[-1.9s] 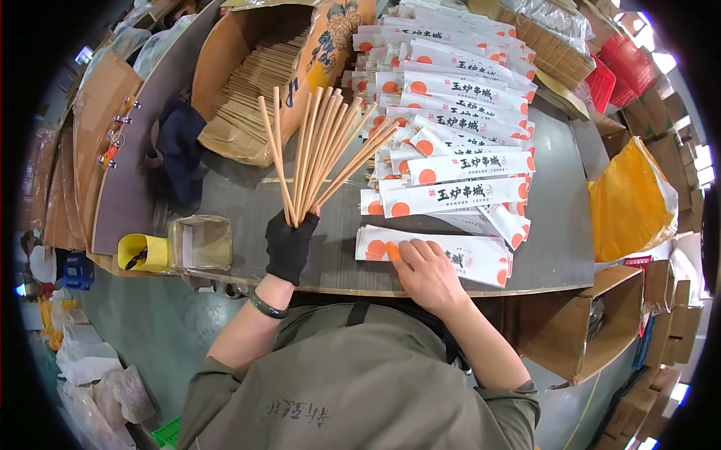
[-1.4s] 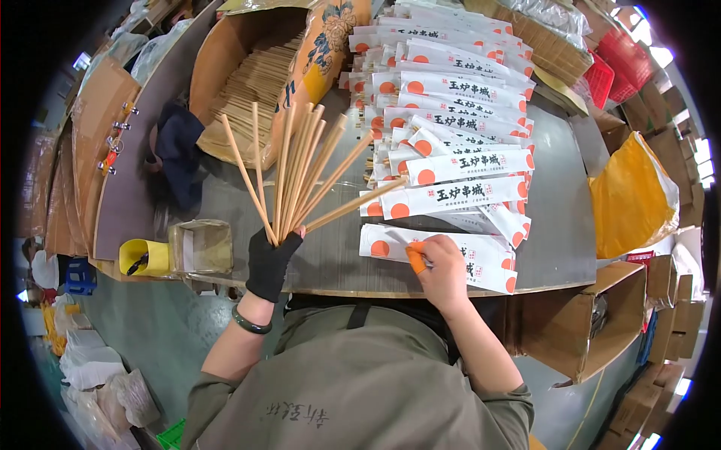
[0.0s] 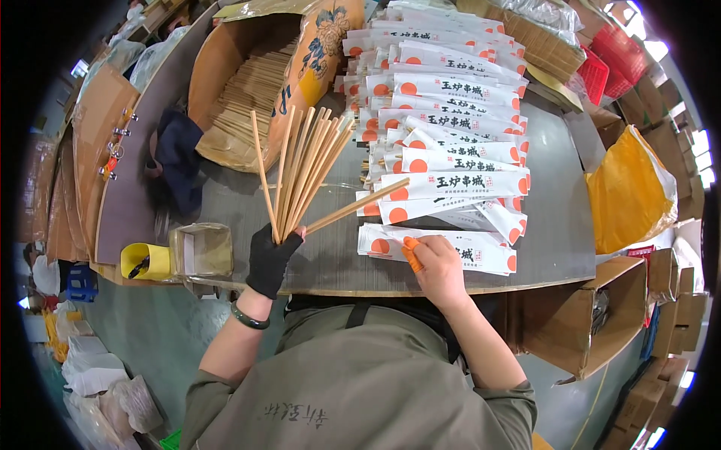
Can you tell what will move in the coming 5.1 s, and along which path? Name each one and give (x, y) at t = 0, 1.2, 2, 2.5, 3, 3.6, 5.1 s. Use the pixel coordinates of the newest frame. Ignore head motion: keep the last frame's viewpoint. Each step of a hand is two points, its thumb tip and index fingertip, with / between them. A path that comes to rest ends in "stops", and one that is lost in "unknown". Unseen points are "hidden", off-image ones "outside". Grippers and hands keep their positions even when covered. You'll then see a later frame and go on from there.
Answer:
bunch of wooden chopsticks: (300, 174) (296, 146) (310, 183) (326, 195) (278, 99) (195, 9) outside
white printed paper sleeve: (448, 252) (461, 171) (457, 166) (457, 166) hidden hidden hidden
white printed paper sleeve: hidden (431, 248) (463, 233) (456, 243) (445, 186) stops
left hand: (300, 231)/(299, 229) (322, 207)/(329, 202) (295, 237)/(294, 234) (300, 245)/(294, 233) (296, 156)/(299, 162) (205, 55)/(212, 62) (203, 43)/(204, 48)
right hand: (409, 253)/(414, 249) (398, 221)/(398, 198) (422, 235)/(433, 234) (422, 249)/(433, 242) (413, 251)/(410, 214) (408, 265)/(394, 239) (406, 271)/(399, 255)

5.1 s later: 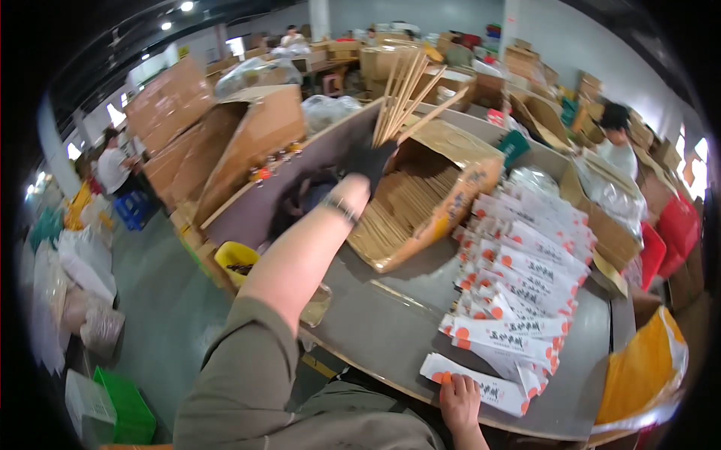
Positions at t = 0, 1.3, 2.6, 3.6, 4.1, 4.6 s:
bunch of wooden chopsticks: (402, 99) (422, 311) (417, 290) (420, 284) (412, 315) (441, 267)
white printed paper sleeve: (478, 385) (486, 371) (504, 337) hidden hidden hidden
white printed paper sleeve: hidden hidden (502, 374) (514, 331) stops
white printed paper sleeve: hidden hidden hidden (478, 381) (505, 376) (478, 355)
left hand: (390, 145)/(386, 147) (389, 338)/(389, 333) (381, 323)/(377, 318) (395, 323)/(395, 322) (376, 340)/(380, 331) (431, 313)/(430, 321)
right hand: (445, 389)/(446, 375) (458, 369)/(462, 364) (479, 365)/(488, 370) (447, 385)/(450, 378) (481, 369)/(490, 372) (455, 358)/(459, 350)

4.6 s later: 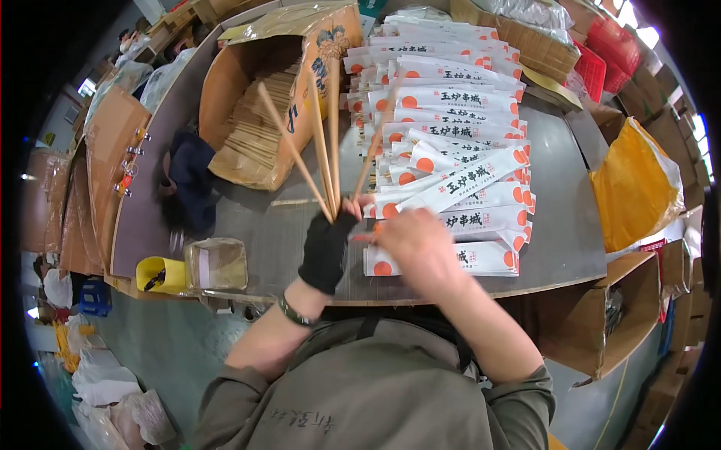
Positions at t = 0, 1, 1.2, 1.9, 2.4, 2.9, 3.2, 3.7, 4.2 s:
bunch of wooden chopsticks: (324, 152) (338, 222) (340, 231) (349, 191) (347, 230) (328, 156) (297, 148) (355, 207) (350, 253)
white printed paper sleeve: (422, 233) (453, 191) (453, 191) hidden hidden hidden hidden hidden hidden
white printed paper sleeve: (451, 260) (462, 237) (456, 248) (464, 187) stops
white printed paper sleeve: hidden hidden hidden (449, 266) (470, 248) (413, 257) (456, 169) stops
white printed paper sleeve: hidden hidden hidden hidden hidden hidden (444, 258) (454, 260) (469, 249)
left hand: (341, 210)/(347, 217) (304, 259)/(304, 267) (304, 260)/(301, 267) (331, 239)/(337, 241) (304, 262)/(307, 260) (339, 231)/(351, 227) (302, 206)/(313, 214) (313, 254)/(318, 255) (291, 268)/(291, 268)
right hand: (398, 248)/(397, 236) (426, 243)/(441, 241) (428, 258)/(438, 249) (409, 283)/(406, 269) (430, 248)/(446, 247) (390, 268)/(380, 254) (409, 268)/(403, 246) (421, 261)/(429, 256) (434, 252)/(442, 245)

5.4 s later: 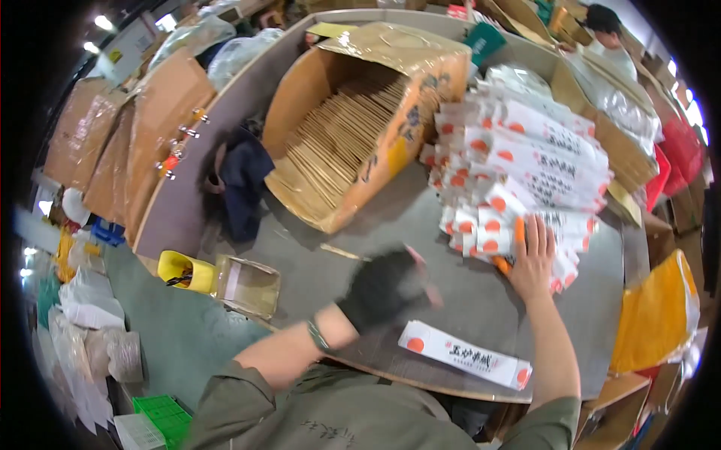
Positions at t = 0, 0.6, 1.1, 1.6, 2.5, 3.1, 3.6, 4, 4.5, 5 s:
thick bunch of wooden chopsticks: hidden (336, 123) (315, 156) (399, 298) (383, 301) (360, 275) (395, 328) (386, 348) (385, 319) (364, 309)
pile of sleeved chopsticks: (518, 174) (519, 172) (519, 176) (517, 206) stops
left hand: (422, 297)/(417, 281) (352, 131)/(341, 142) (331, 164)/(323, 156) (399, 317)/(394, 293) (372, 336)/(375, 301) (366, 345)/(384, 316) (347, 304)/(350, 286) (338, 309)/(346, 293) (360, 328)/(373, 300) (359, 344)/(368, 313)
right hand: (496, 257)/(520, 219) (491, 258)/(514, 224) (486, 273)/(515, 229) (356, 312)/(404, 256) (403, 377)/(432, 322) (431, 357)/(441, 333) (432, 363)/(436, 350) (447, 368)/(454, 360) (477, 388)/(490, 383) (458, 395)/(468, 394)

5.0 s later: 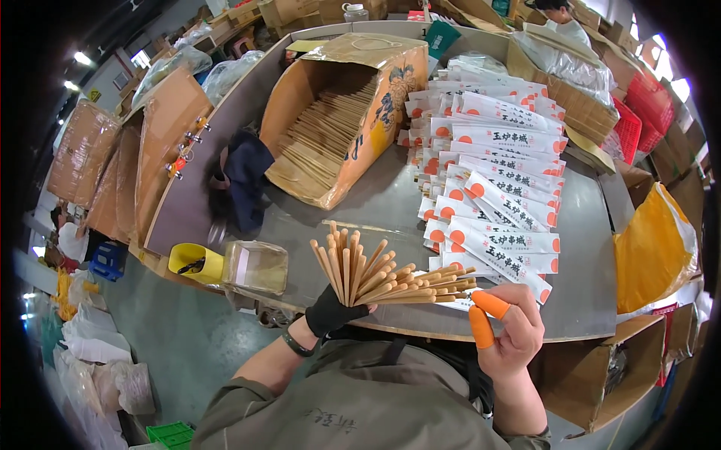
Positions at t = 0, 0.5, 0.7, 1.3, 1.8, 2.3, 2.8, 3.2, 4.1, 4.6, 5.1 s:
thick bunch of wooden chopsticks: (372, 276) (378, 277) (376, 260) (366, 228) (354, 224) (353, 232) (397, 199) (407, 237) (373, 234) (377, 234) (370, 220)
white printed paper sleeve: (474, 300) (474, 300) (474, 300) (476, 302) (477, 297) (494, 296) (466, 282) (479, 284) stops
single wooden chopstick: hidden hidden hidden hidden hidden hidden hidden (438, 269) (426, 276) (599, 367) hidden
left hand: (371, 310)/(376, 279) (368, 303)/(376, 275) (370, 300)/(370, 270) (366, 286)/(361, 268) (349, 282)/(345, 264) (331, 279)/(323, 259) (394, 273)/(390, 261) (383, 297)/(381, 285) (362, 298)/(364, 284) (358, 296)/(362, 288) (365, 285)/(365, 274)
right hand: (473, 310)/(481, 301) (447, 319)/(446, 299) (448, 315)/(447, 297) (449, 316)/(450, 309) (447, 299)/(455, 297) (464, 298)/(472, 297) (439, 284)/(441, 271) (490, 243)/(487, 230) (476, 261)/(477, 247) (655, 382)/(663, 369) (463, 327)/(468, 310)

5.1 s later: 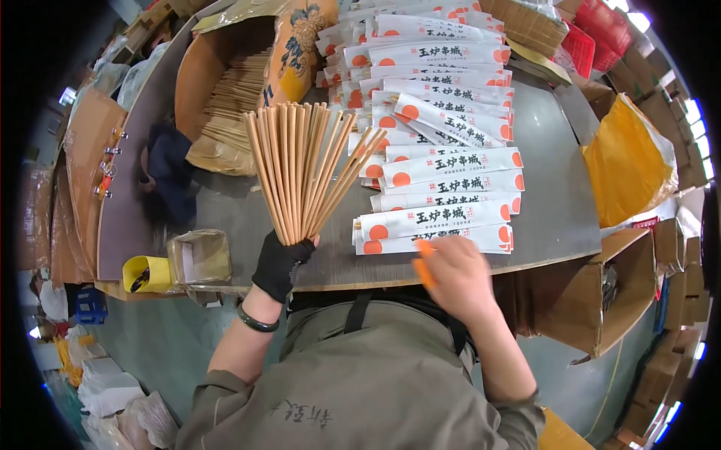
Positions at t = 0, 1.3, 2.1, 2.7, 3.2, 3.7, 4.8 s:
thick bunch of wooden chopsticks: (302, 171) (362, 161) (298, 192) (310, 195) (302, 156) (285, 181) (300, 141)
white printed paper sleeve: (437, 242) (437, 242) (444, 244) (457, 228) (445, 190) (445, 190) hidden
white printed paper sleeve: hidden hidden hidden hidden (438, 240) (460, 222) (439, 159)
left hand: (313, 242)/(311, 231) (358, 232)/(350, 219) (305, 255)/(297, 241) (296, 247)/(285, 227) (320, 222)/(315, 214) (294, 247)/(287, 234) (319, 206)/(315, 200)
right hand: (431, 267)/(431, 248) (408, 261)/(403, 234) (404, 252)/(405, 241) (408, 243)/(407, 233) (404, 257)/(399, 244) (420, 224)/(432, 223) (400, 241)/(399, 222)

